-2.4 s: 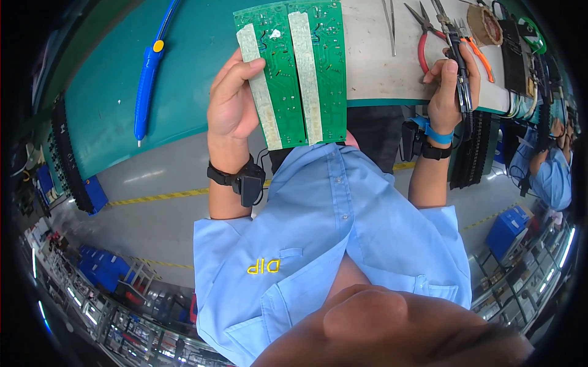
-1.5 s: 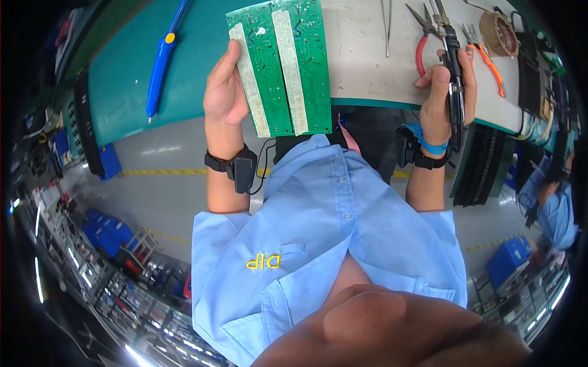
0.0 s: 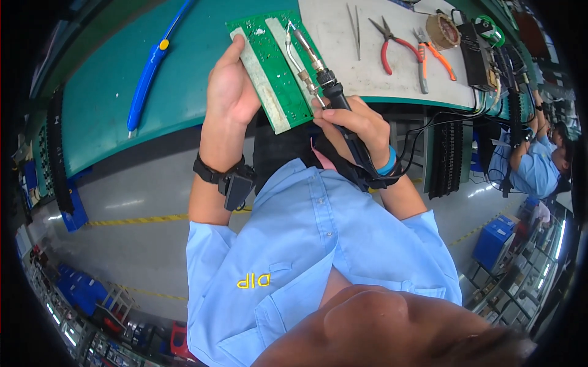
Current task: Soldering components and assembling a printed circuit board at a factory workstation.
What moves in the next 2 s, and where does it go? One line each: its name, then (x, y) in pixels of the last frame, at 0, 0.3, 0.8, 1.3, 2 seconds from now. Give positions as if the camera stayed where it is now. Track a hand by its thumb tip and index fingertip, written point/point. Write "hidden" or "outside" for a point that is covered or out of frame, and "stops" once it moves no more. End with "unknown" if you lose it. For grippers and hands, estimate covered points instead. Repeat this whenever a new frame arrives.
black soldering iron with solder feed tube: (334, 95) (330, 95) (332, 99) (326, 90) (356, 67)
right hand: (321, 120)/(327, 111) (320, 120)/(326, 104) (318, 122)/(328, 109) (321, 120)/(324, 106) (337, 88)/(349, 63)

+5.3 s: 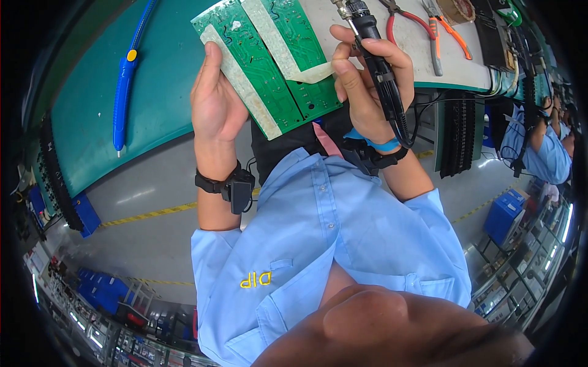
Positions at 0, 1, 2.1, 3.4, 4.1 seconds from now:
black soldering iron with solder feed tube: (373, 48) (356, 84) (375, 58) (337, 97) (350, 64)
right hand: (336, 68)/(362, 40) (331, 125)/(353, 101) (341, 91)/(371, 63) (323, 130)/(336, 116) (312, 111)/(339, 72)

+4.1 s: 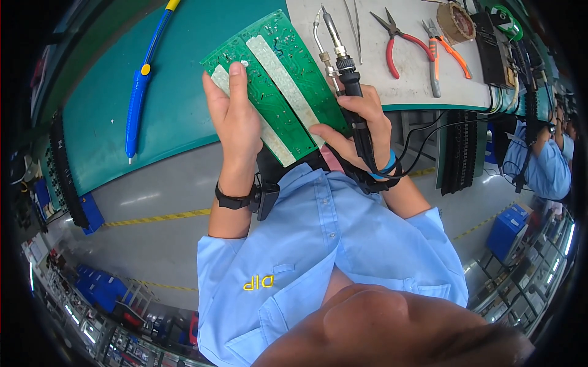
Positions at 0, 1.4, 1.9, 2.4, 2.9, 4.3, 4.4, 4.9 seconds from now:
black soldering iron with solder feed tube: (351, 86) (377, 63) (358, 70) (373, 75) (358, 109) (359, 109) (359, 109) (421, 81)
right hand: (314, 130)/(340, 95) (344, 97)/(369, 65) (330, 102)/(346, 74) (360, 107)/(371, 76) (354, 133)/(358, 112) (356, 132)/(359, 112) (356, 131)/(358, 112) (409, 97)/(420, 78)

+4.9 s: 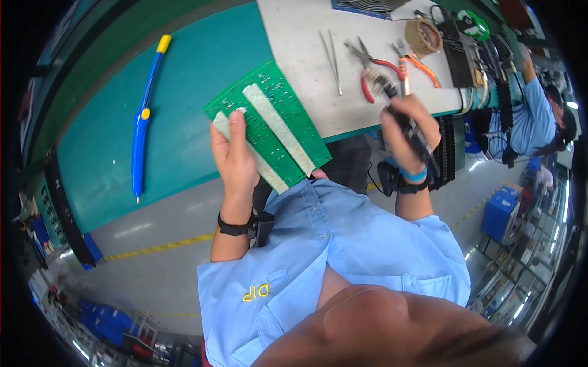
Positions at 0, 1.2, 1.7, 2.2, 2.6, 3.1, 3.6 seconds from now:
black soldering iron with solder feed tube: (393, 101) (373, 87) (368, 89) (329, 149) (319, 158) (318, 154) (435, 88)
right hand: (384, 116)/(393, 99) (366, 105)/(371, 82) (360, 106)/(364, 85) (335, 172)/(331, 149) (324, 178)/(317, 160) (326, 173)/(321, 154) (427, 84)/(436, 72)

